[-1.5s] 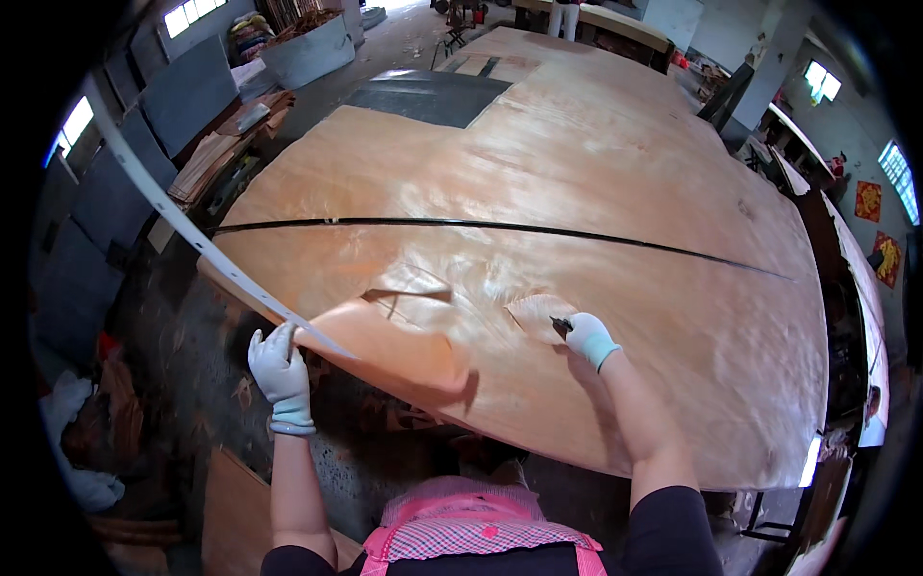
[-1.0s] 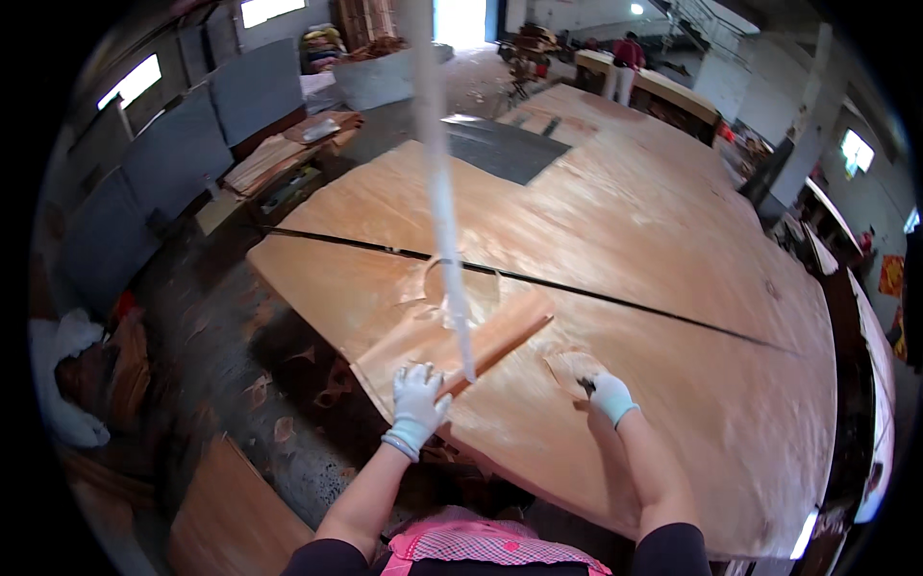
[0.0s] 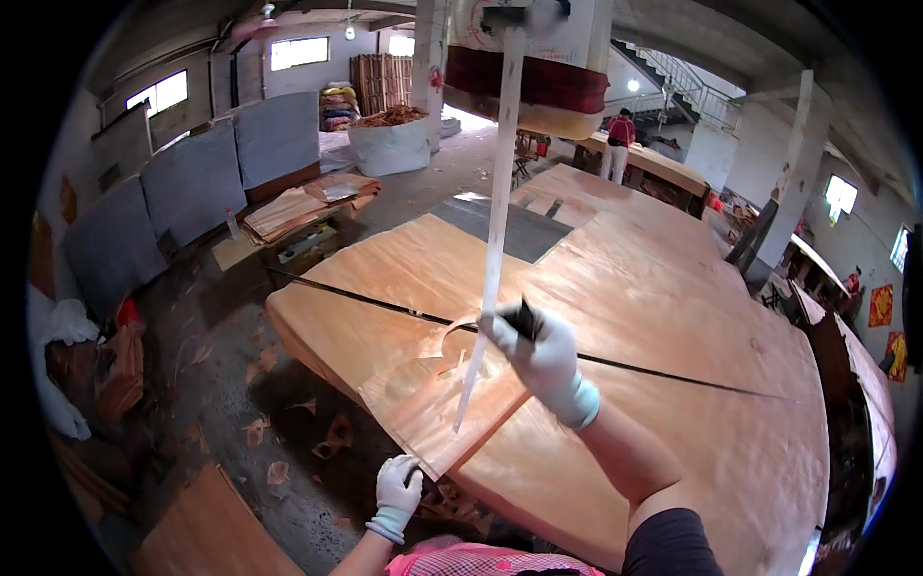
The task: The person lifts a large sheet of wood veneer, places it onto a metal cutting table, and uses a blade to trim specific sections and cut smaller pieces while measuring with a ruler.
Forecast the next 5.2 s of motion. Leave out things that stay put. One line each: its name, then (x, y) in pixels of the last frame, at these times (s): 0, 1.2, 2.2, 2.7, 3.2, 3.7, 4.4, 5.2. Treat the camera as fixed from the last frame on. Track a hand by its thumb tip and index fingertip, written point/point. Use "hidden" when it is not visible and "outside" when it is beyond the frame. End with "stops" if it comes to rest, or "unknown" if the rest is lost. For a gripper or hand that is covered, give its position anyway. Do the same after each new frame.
veneer sheet with curved cutouts: (450, 403) (482, 398) stops
black utility knife: (522, 320) (574, 427) (586, 431) (586, 431) (629, 460) (628, 451) (620, 447) (618, 451)
long white perforated tape: (498, 230) (468, 359) stops
short white tape piece: hidden hidden hidden hidden (616, 465) (615, 450) (604, 415) (605, 417)
left hand: (419, 473)/(418, 463) (545, 431)/(548, 438) (548, 426)/(548, 434) (530, 420)/(528, 429) (604, 479)/(601, 486) (600, 469)/(600, 478) (595, 423)/(593, 433) (569, 431)/(565, 440)
right hand: (488, 326)/(485, 330) (581, 434)/(575, 428) (568, 435)/(558, 417) (569, 444)/(556, 421) (617, 462)/(619, 466) (628, 454)/(625, 442) (612, 449)/(606, 423) (606, 449)/(594, 427)

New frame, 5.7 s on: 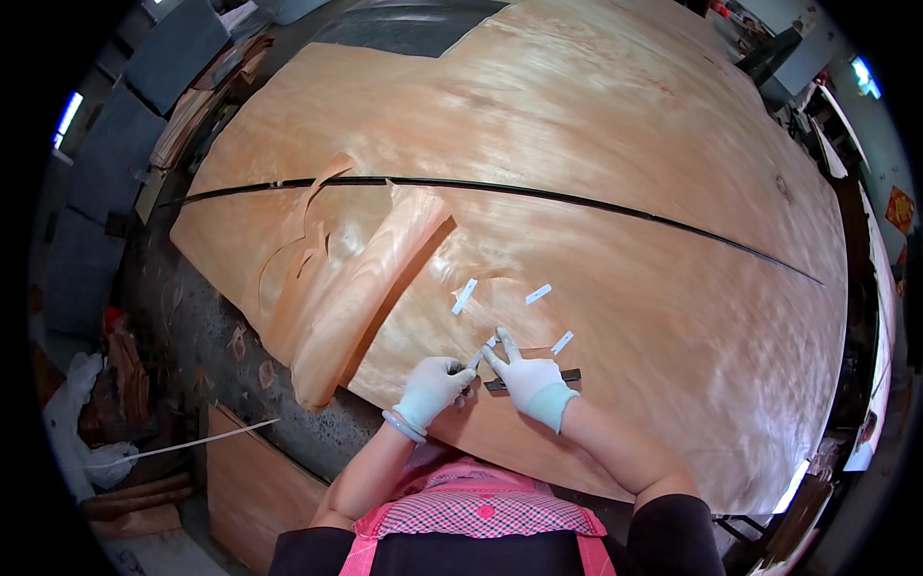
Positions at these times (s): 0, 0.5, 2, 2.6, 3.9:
veneer sheet with curved cutouts: (358, 285) (358, 285) (358, 285) (346, 281) (652, 418)
black utility knife: (531, 380) (536, 369) (464, 303) (525, 365) (642, 538)
short white tape piece: (483, 351) (484, 348) hidden (492, 328) (492, 328)
left hand: (472, 372)/(471, 384) (473, 373)/(474, 382) (450, 294)/(439, 281) (366, 360)/(343, 339) (679, 436)/(677, 407)
right hand: (515, 378)/(485, 348) (522, 372)/(505, 333) (461, 330)/(465, 288) (514, 380)/(524, 349) (639, 537)/(638, 526)

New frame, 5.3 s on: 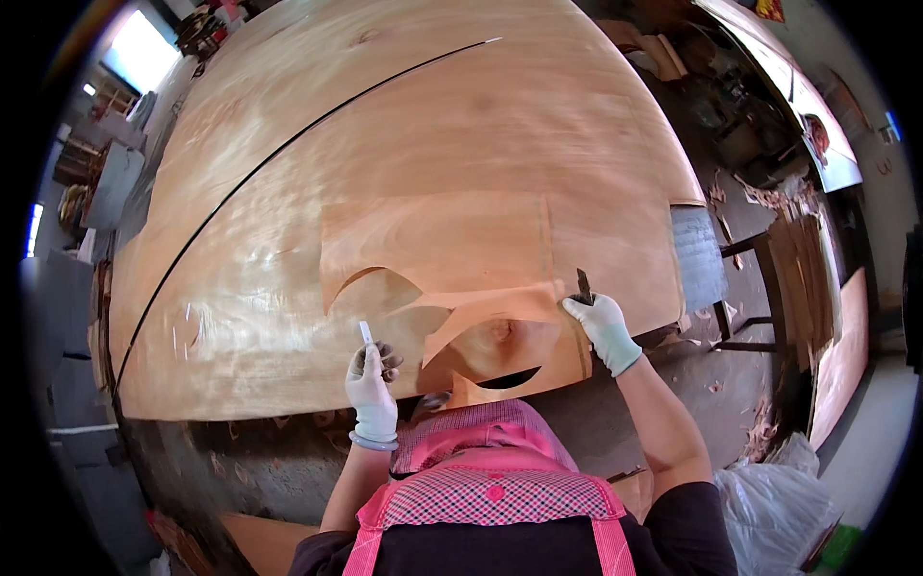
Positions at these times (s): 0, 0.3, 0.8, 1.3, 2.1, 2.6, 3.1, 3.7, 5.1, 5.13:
veneer sheet with curved cutouts: (454, 274) (451, 283) (442, 288) (437, 284) (437, 276) (437, 276) (435, 283) (422, 254) stops
black utility knife: (584, 288) (562, 307) (560, 318) (519, 342) (547, 304) (562, 337) (555, 293) (544, 340) (549, 334) (550, 334)
short white tape piece: (365, 333) (368, 340) (459, 310) (460, 305) (453, 303) (454, 303) (455, 304) (460, 303) (490, 342) (490, 342)
left hand: (368, 348)/(375, 344) (377, 357)/(383, 351) (473, 335)/(460, 324) (473, 336)/(458, 314) (496, 335)/(455, 315) (496, 335)/(453, 314) (494, 337)/(450, 313) (493, 334)/(458, 313) (493, 344)/(500, 354) (493, 346)/(500, 356)
right hand: (563, 302)/(566, 311) (547, 319)/(554, 330) (547, 333)/(554, 343) (528, 358)/(524, 336) (563, 303)/(527, 312) (579, 357)/(557, 325) (533, 289)/(540, 295) (531, 349)/(511, 333) (530, 359)/(496, 332) (530, 359)/(495, 332)

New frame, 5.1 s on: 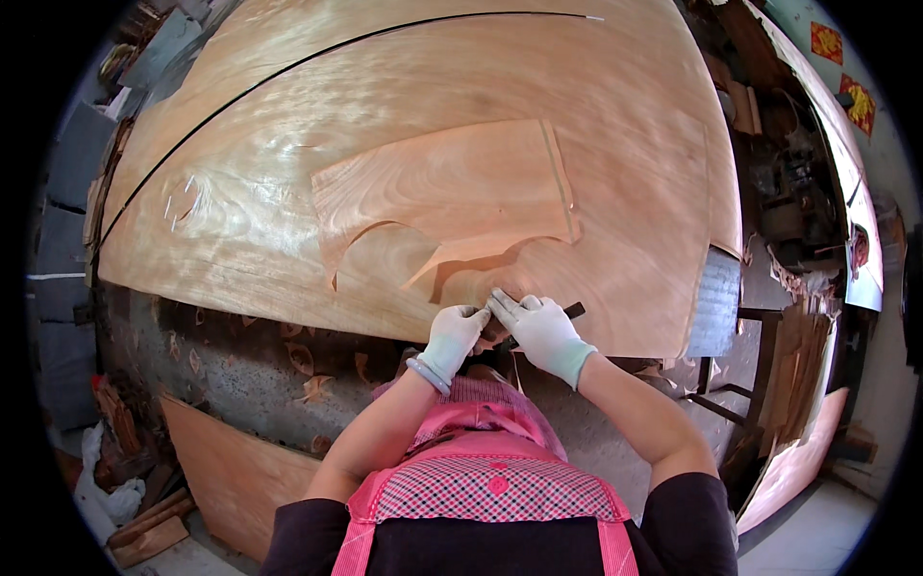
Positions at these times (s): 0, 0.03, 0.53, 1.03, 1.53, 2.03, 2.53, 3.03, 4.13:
veneer sheet with curved cutouts: (447, 194) (447, 194) (447, 194) (447, 194) (447, 194) (399, 196) (253, 244) (156, 239) (230, 6)
black utility knife: (548, 323) (548, 323) (546, 326) (562, 342) (563, 310) (473, 258) (350, 323) (284, 255) (246, 199)
short white tape piece: hidden hidden (464, 300) (537, 316) (535, 320) (535, 320) (535, 320) (535, 320) hidden
left hand: (487, 312)/(490, 324) (487, 314)/(490, 326) (461, 308)/(455, 320) (536, 317)/(534, 331) (470, 338)/(474, 356) (427, 338)/(433, 330) (304, 337)/(307, 325) (234, 322)/(236, 306) (225, 353)/(230, 347)
right hand: (520, 341)/(496, 301) (519, 340)/(494, 300) (515, 335)/(494, 309) (565, 336)/(547, 302) (561, 314)/(547, 276) (468, 266)/(467, 258) (337, 322)/(349, 273) (271, 263)/(289, 263) (232, 196)/(237, 194)

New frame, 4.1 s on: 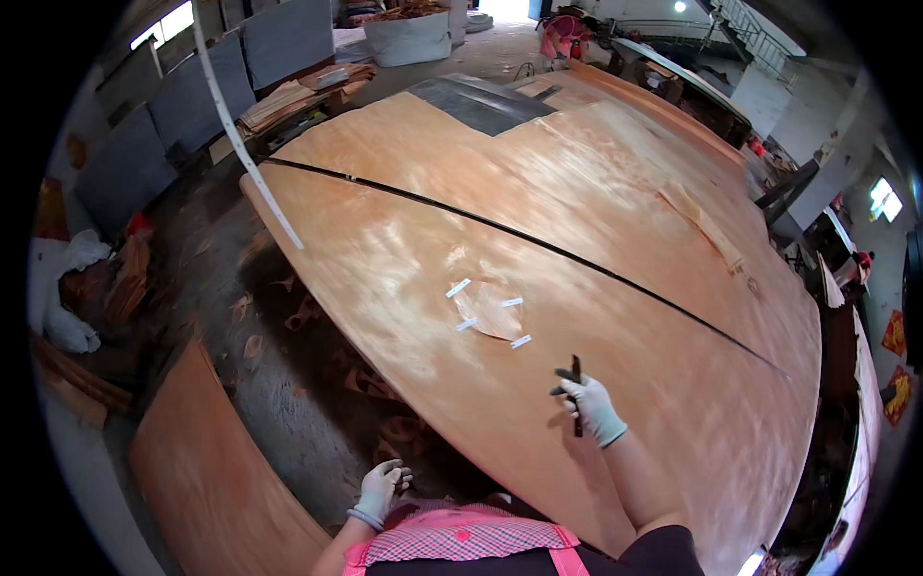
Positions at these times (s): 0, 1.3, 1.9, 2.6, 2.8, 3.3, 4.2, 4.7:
black utility knife: (577, 395) (186, 279) (195, 218) (232, 158) (238, 154) (244, 146) (241, 131) (235, 135)
left hand: (398, 469)/(400, 461) (181, 279)/(192, 284) (194, 225)/(196, 233) (230, 162)/(230, 171) (238, 155)/(241, 162) (241, 142)/(241, 151) (237, 133)/(240, 138) (233, 129)/(233, 138)
right hand: (566, 380)/(559, 372) (181, 268)/(192, 272) (192, 202)/(189, 215) (229, 151)/(236, 152) (236, 147)/(240, 141) (251, 139)/(254, 141) (249, 129)/(250, 131) (243, 132)/(245, 133)

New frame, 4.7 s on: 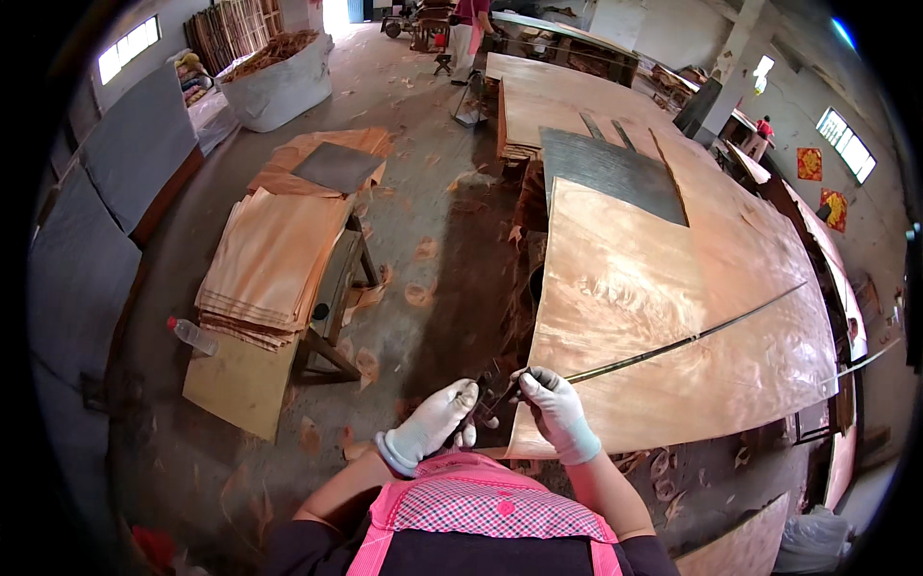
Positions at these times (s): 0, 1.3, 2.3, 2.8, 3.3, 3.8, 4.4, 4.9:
black utility knife: (487, 395) (489, 428) (485, 446) (485, 438) (484, 444) (480, 448) (475, 454) (528, 449)
left hand: (478, 389)/(484, 405) (469, 435)/(464, 441) (466, 453)/(463, 460) (466, 445)/(464, 449) (466, 447)/(465, 447) (467, 453)/(462, 448) (459, 460)/(452, 469) (403, 409)/(401, 419)
right hand: (525, 377)/(515, 375) (509, 429)/(502, 422) (505, 451)/(502, 446) (500, 447)/(503, 443) (501, 451)/(504, 443) (499, 455)/(499, 445) (492, 464)/(496, 460) (508, 441)/(510, 442)

